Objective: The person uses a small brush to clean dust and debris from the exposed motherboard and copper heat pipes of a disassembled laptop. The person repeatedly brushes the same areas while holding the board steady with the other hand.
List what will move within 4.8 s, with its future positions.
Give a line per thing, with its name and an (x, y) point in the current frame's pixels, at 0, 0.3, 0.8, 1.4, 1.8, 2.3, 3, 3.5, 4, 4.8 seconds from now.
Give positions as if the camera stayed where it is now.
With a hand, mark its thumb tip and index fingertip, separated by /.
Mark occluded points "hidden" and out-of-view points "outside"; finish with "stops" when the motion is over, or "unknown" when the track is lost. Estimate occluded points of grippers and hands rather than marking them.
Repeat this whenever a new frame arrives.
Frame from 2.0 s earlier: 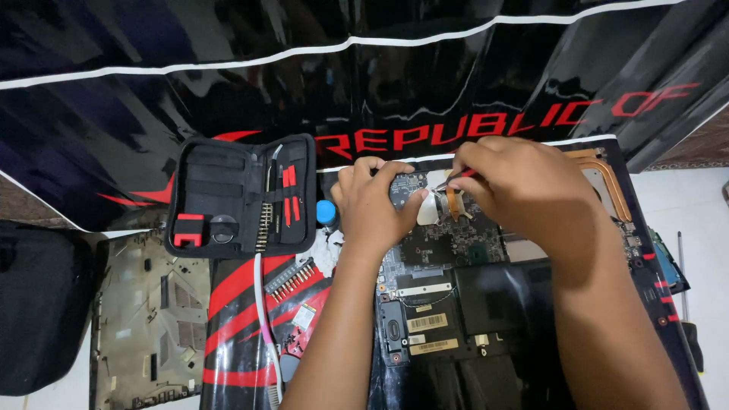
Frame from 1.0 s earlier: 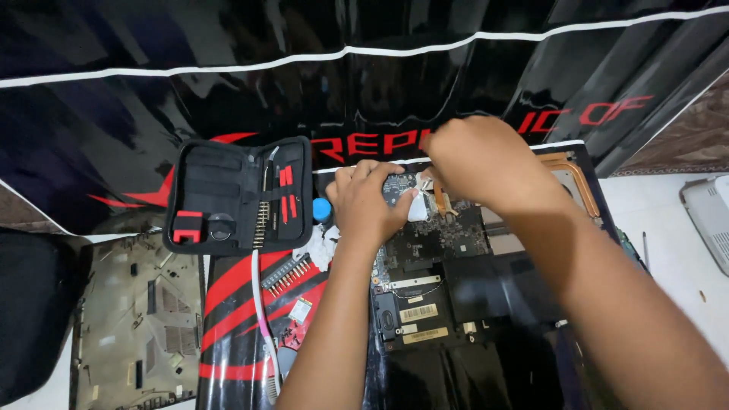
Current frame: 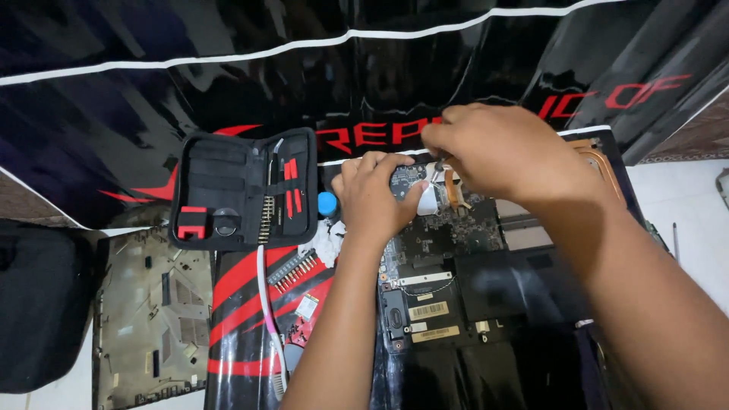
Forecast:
red and black precision screwdriver: (440, 163) (443, 159) (435, 173) (447, 153) (449, 145) (456, 143) (448, 146) (451, 147) (459, 141) (462, 141)
left hand: (420, 188)/(410, 164) (420, 188)/(411, 164) (427, 193)/(418, 169) (449, 224)/(424, 175) (444, 217)/(426, 177) (447, 214)/(428, 180) (446, 208)/(422, 163) (412, 167)/(381, 170) (421, 187)/(413, 163) (419, 188)/(412, 161)
right hand: (448, 163)/(441, 152) (448, 160)/(436, 148) (429, 163)/(428, 127) (430, 151)/(446, 138) (431, 151)/(457, 127) (442, 145)/(463, 123) (429, 156)/(448, 124) (436, 152)/(458, 121) (454, 142)/(471, 122) (453, 141)/(474, 120)

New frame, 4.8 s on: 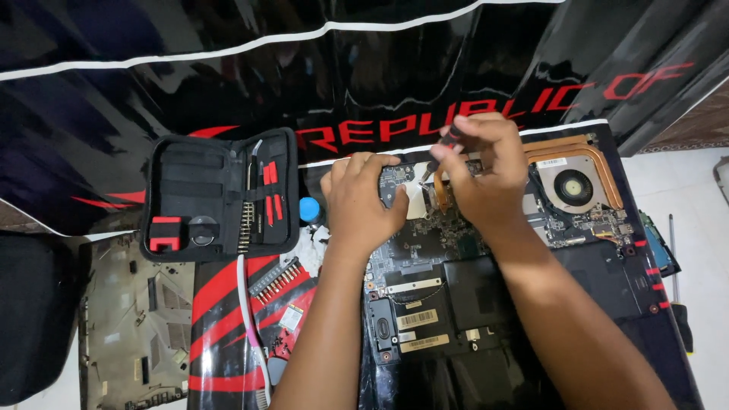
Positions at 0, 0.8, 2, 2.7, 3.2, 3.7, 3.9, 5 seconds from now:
red and black precision screwdriver: (445, 145) (434, 151) (442, 148) (440, 148) (439, 149) (431, 150) (434, 146) (438, 160)
right hand: (436, 144)/(458, 122) (418, 162)/(443, 130) (429, 150)/(450, 134) (435, 147)/(443, 131) (429, 150)/(444, 128) (411, 165)/(438, 121) (424, 152)/(441, 129) (414, 166)/(448, 140)

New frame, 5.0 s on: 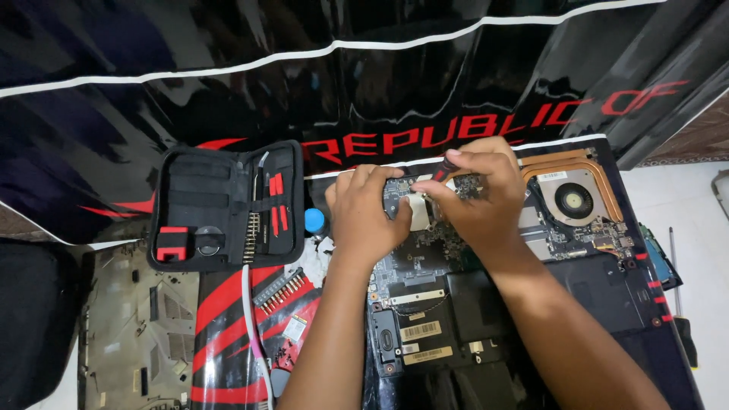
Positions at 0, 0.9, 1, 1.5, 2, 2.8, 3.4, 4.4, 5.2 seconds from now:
red and black precision screwdriver: (442, 173) (508, 128) (525, 129) (568, 154) (564, 156) (526, 163) (530, 163) (521, 154) (515, 158)
left hand: (405, 204)/(400, 175) (405, 201)/(400, 176) (405, 201)/(400, 175) (406, 200)/(403, 176) (443, 245)/(419, 190) (435, 235)/(416, 196) (432, 234)/(413, 196) (434, 232)/(413, 197) (412, 209)/(411, 197)
right hand: (418, 178)/(451, 154) (493, 139)/(540, 93) (518, 132)/(572, 90) (559, 155)/(614, 132) (557, 159)/(607, 133) (527, 168)/(567, 143) (515, 164)/(548, 151) (513, 148)/(548, 139) (491, 162)/(532, 142)

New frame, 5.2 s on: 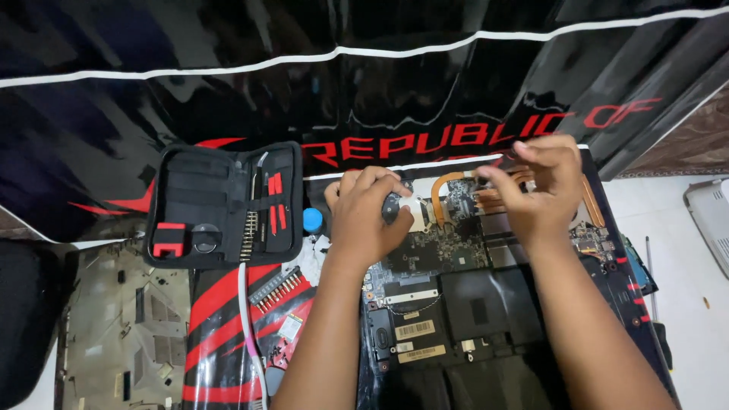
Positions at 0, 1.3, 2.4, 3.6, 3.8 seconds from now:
right hand: (483, 167)/(522, 149) (494, 158)/(509, 141) (485, 159)/(521, 144) (484, 162)/(523, 147) (496, 155)/(530, 150)

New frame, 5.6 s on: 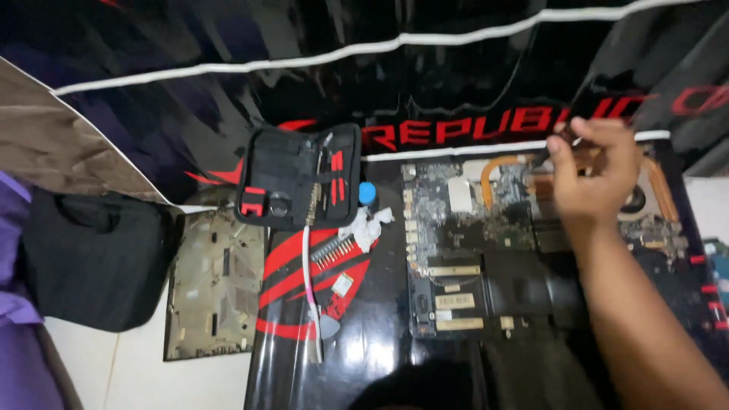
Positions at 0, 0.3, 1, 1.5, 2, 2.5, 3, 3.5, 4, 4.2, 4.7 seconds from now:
red and black precision screwdriver: (555, 142) (561, 144) (565, 145) (560, 140) (575, 135) (544, 158) (567, 142) (561, 145) (554, 146) (569, 149) (565, 149)
right hand: (559, 137)/(581, 132) (557, 142)/(577, 135) (561, 143)/(578, 135) (547, 144)/(576, 136) (558, 131)/(587, 125) (524, 156)/(550, 144) (551, 145)/(583, 133) (565, 142)/(588, 125) (547, 148)/(579, 122) (554, 146)/(594, 134) (573, 140)/(601, 128)

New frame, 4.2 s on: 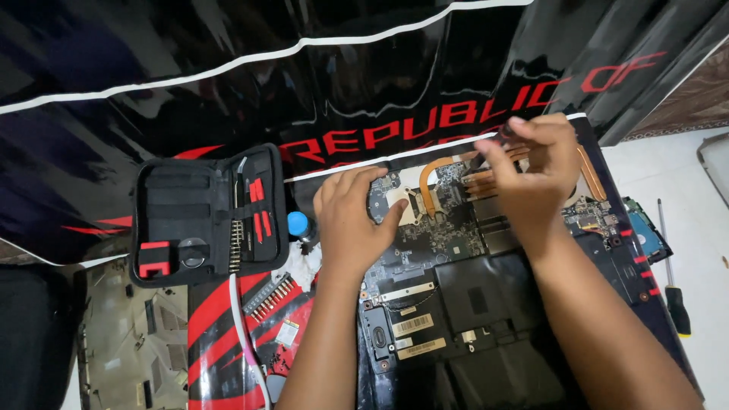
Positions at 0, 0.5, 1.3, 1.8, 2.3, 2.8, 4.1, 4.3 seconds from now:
red and black precision screwdriver: (494, 143) (490, 143) (487, 141) (485, 142) (490, 141) (469, 157) (479, 147) (481, 143)
left hand: (404, 204)/(385, 173) (397, 202)/(385, 173) (390, 201)/(384, 173) (388, 201)/(383, 173) (394, 201)/(386, 174) (415, 210)/(408, 196) (272, 325)/(278, 326) (282, 352)/(284, 356)
right hand: (479, 142)/(516, 125) (497, 133)/(521, 118) (490, 136)/(511, 117) (481, 140)/(511, 116) (487, 140)/(521, 117) (468, 161)/(513, 138) (474, 145)/(521, 128) (471, 145)/(518, 128)

